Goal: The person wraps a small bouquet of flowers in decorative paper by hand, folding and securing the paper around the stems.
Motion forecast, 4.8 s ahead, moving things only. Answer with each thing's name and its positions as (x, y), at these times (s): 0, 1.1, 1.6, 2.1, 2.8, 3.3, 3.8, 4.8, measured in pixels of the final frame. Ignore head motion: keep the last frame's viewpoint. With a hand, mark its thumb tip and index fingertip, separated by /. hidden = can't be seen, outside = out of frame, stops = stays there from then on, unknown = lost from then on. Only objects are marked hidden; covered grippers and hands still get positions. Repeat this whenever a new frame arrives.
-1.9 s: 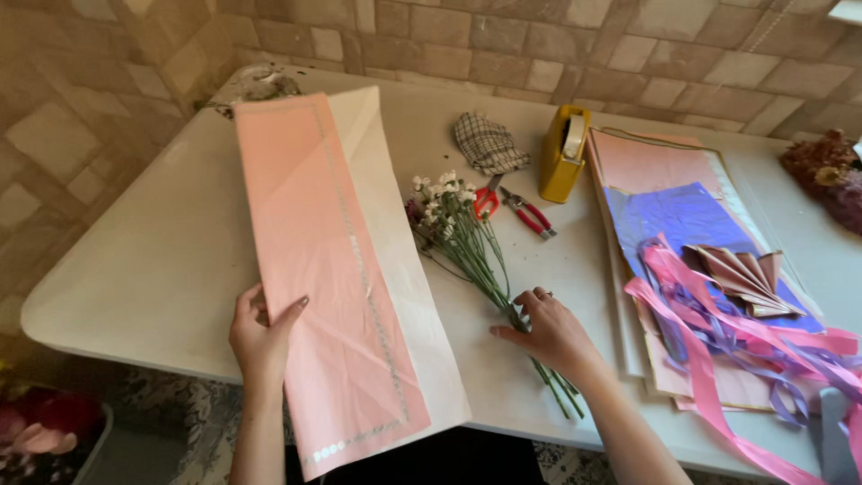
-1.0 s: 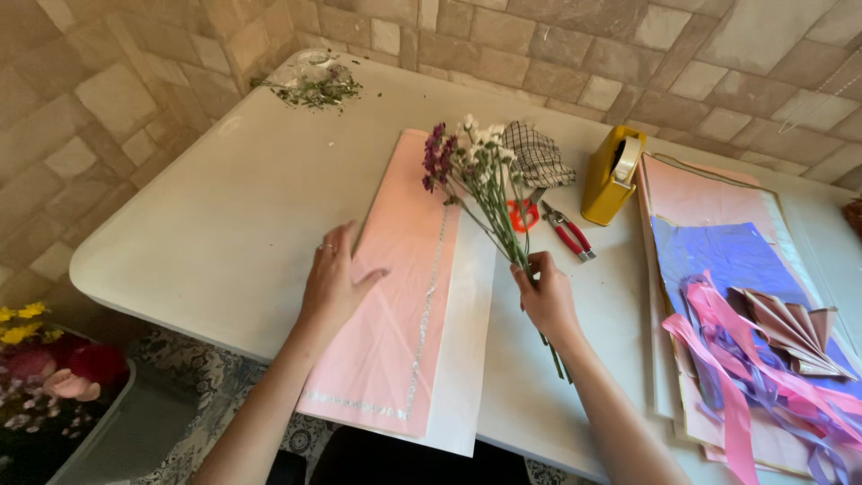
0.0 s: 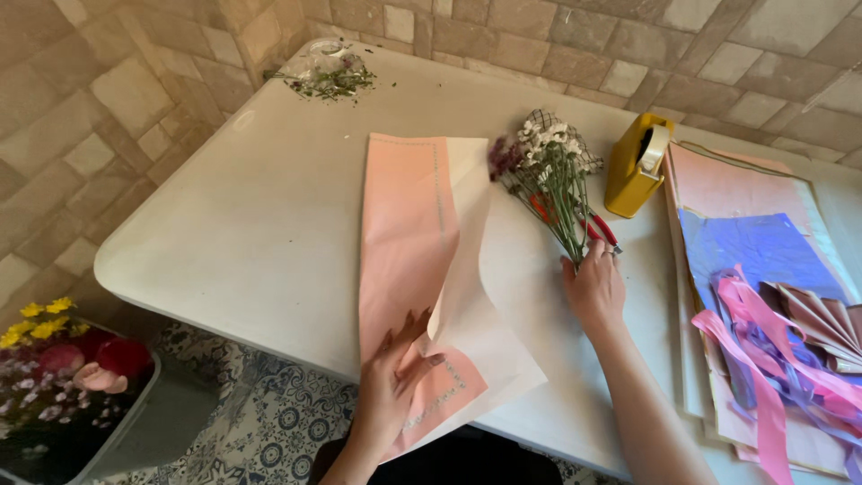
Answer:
pink and white wrapping paper sheet: (428, 290) (444, 297) (460, 280) (401, 278) (396, 310) (384, 275) (386, 254) (383, 253)
left hand: (441, 360)/(428, 312) (421, 305)/(430, 259) (427, 272)/(414, 242) (309, 320)/(315, 307) (249, 331)/(293, 278) (264, 268)/(262, 271) (254, 268)/(244, 281) (250, 276)/(250, 275)
right hand: (567, 259)/(592, 249) (535, 301)/(524, 292) (555, 285)/(550, 276) (554, 288)/(538, 280) (524, 475)/(482, 358) (541, 312)/(552, 324) (566, 283)/(572, 286) (570, 263)/(585, 254)

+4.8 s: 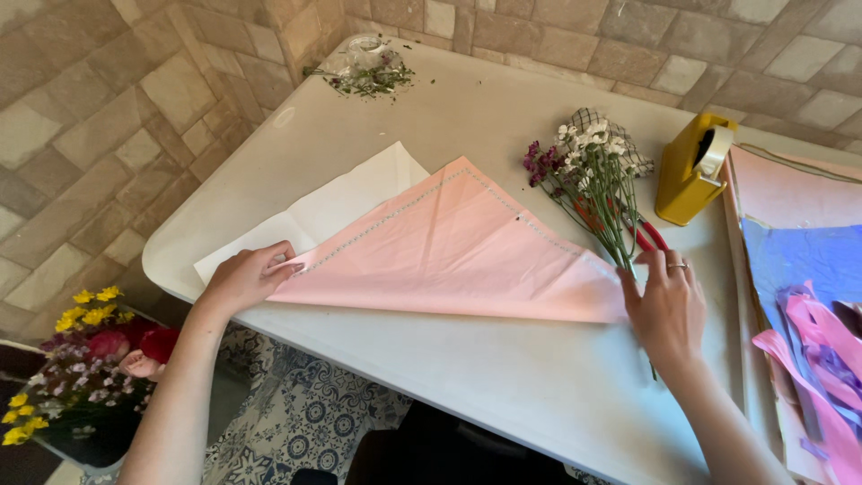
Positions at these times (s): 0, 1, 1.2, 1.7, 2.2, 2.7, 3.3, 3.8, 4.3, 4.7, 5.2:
pink and white wrapping paper sheet: (424, 253) (430, 247) (423, 245) (414, 253) (368, 277) (542, 179) (464, 193) (430, 247) (433, 246) (413, 252) (417, 257)
left hand: (292, 272)/(292, 272) (409, 329)/(415, 291) (389, 322)/(400, 289) (311, 335)/(303, 284) (248, 238)/(263, 242) (510, 338)/(487, 271) (375, 275)/(406, 246) (301, 331)/(347, 281) (425, 306)/(426, 261) (386, 315)/(386, 273) (402, 314)/(401, 273)
right hand: (624, 271)/(642, 262) (411, 349)/(418, 288) (409, 353)/(414, 289) (548, 334)/(560, 287) (419, 318)/(406, 289) (513, 216)/(484, 216) (551, 231)/(538, 233) (601, 288)/(642, 293) (427, 305)/(425, 264) (509, 292)/(505, 259) (612, 277)/(631, 239)

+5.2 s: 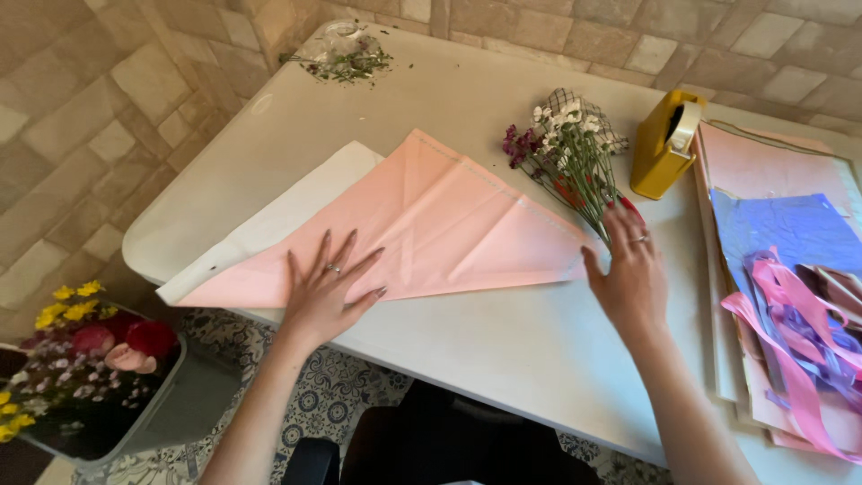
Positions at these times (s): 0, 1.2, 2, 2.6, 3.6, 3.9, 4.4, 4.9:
pink and white wrapping paper sheet: (397, 236) (417, 223) (425, 218) (451, 221) (495, 236) (498, 234) stops
bouquet of white and purple flowers: (582, 182) (423, 184) (425, 193) (425, 193) (425, 193) (480, 211) (486, 197) (486, 189)
left hand: (384, 292)/(382, 253) (432, 278)/(424, 236) (451, 270)/(432, 227) (569, 265)/(559, 224) (596, 288)/(600, 270) (520, 324)/(535, 291) (523, 303)/(527, 269) (525, 295)/(537, 243)
right hand: (587, 248)/(604, 210) (457, 252)/(457, 221) (503, 232)/(509, 189) (573, 280)/(573, 240) (597, 271)/(595, 238) (595, 277)/(584, 246) (596, 279)/(578, 255) (594, 279)/(580, 255)

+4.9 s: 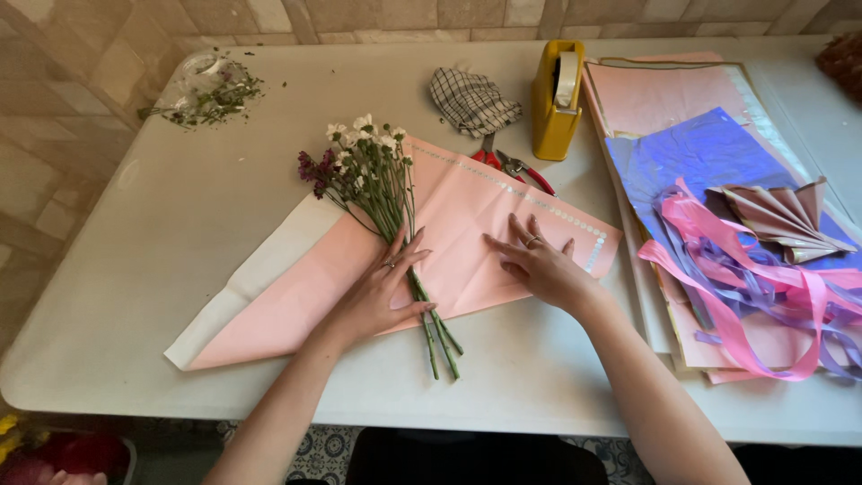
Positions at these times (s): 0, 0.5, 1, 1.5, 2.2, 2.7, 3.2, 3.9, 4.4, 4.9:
left hand: (435, 313)/(432, 256) (480, 334)/(456, 293) (467, 324)/(451, 304) (475, 316)/(461, 304) (461, 306)/(461, 293) (471, 326)/(465, 300) (465, 335)/(461, 300) (470, 331)/(458, 300) (468, 327)/(461, 303) (458, 317)/(455, 308)
right hand: (509, 268)/(490, 247) (507, 288)/(494, 226) (551, 288)/(537, 261) (549, 255)/(541, 259) (487, 285)/(472, 264) (490, 291)/(479, 252) (518, 243)/(510, 213) (498, 248)/(506, 269) (502, 252)/(505, 232) (500, 247)/(496, 235)

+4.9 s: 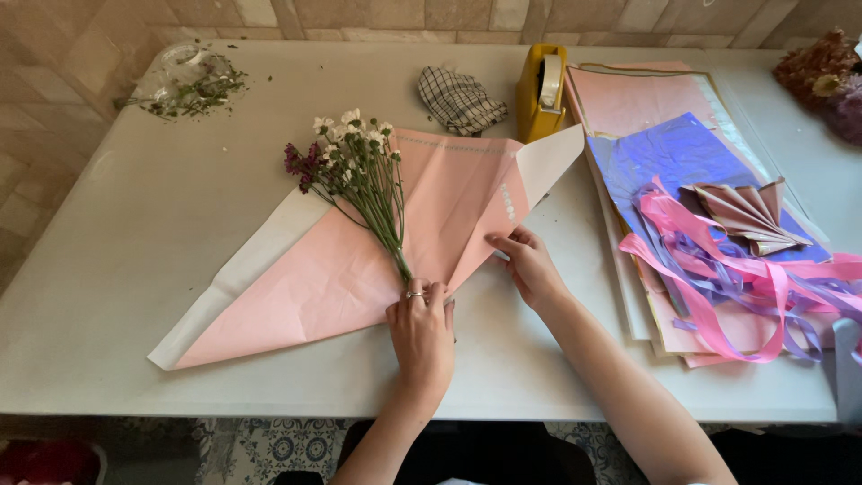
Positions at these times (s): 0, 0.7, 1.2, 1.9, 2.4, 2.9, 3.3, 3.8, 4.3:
pink and white wrapping paper sheet: (380, 252) (381, 244) (371, 243) (362, 253) (367, 252) (384, 246) (385, 245) (382, 247) (379, 249)
left hand: (447, 308)/(445, 298) (451, 289)/(434, 277) (452, 289)/(431, 277) (445, 295)/(429, 290) (444, 293)/(430, 268) (435, 303)/(420, 261) (419, 294)/(410, 273) (418, 291)/(409, 273) (424, 293)/(423, 254)
right hand: (489, 238)/(484, 227) (481, 230)/(473, 216) (464, 227)/(456, 219) (445, 276)/(444, 269) (427, 281)/(438, 240) (448, 262)/(442, 253) (439, 251)/(441, 235) (431, 249)/(448, 242) (429, 261)/(464, 235)

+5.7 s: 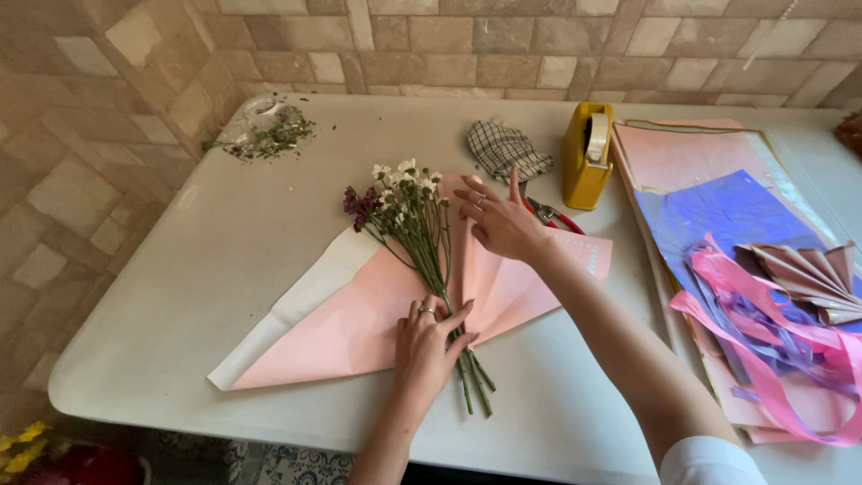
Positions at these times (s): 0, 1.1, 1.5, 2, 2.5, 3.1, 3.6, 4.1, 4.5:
left hand: (472, 340)/(470, 310) (466, 326)/(465, 296) (465, 328)/(463, 300) (464, 325)/(462, 304) (470, 330)/(461, 309) (474, 338)/(460, 302) (480, 340)/(466, 293) stops
right hand: (474, 229)/(466, 217) (453, 207)/(455, 193) (451, 203)/(455, 189) (466, 160)/(475, 153) (461, 277)/(451, 260) (451, 271)/(442, 250) (448, 241)/(445, 225) (451, 230)/(443, 213) (445, 196)/(444, 178)

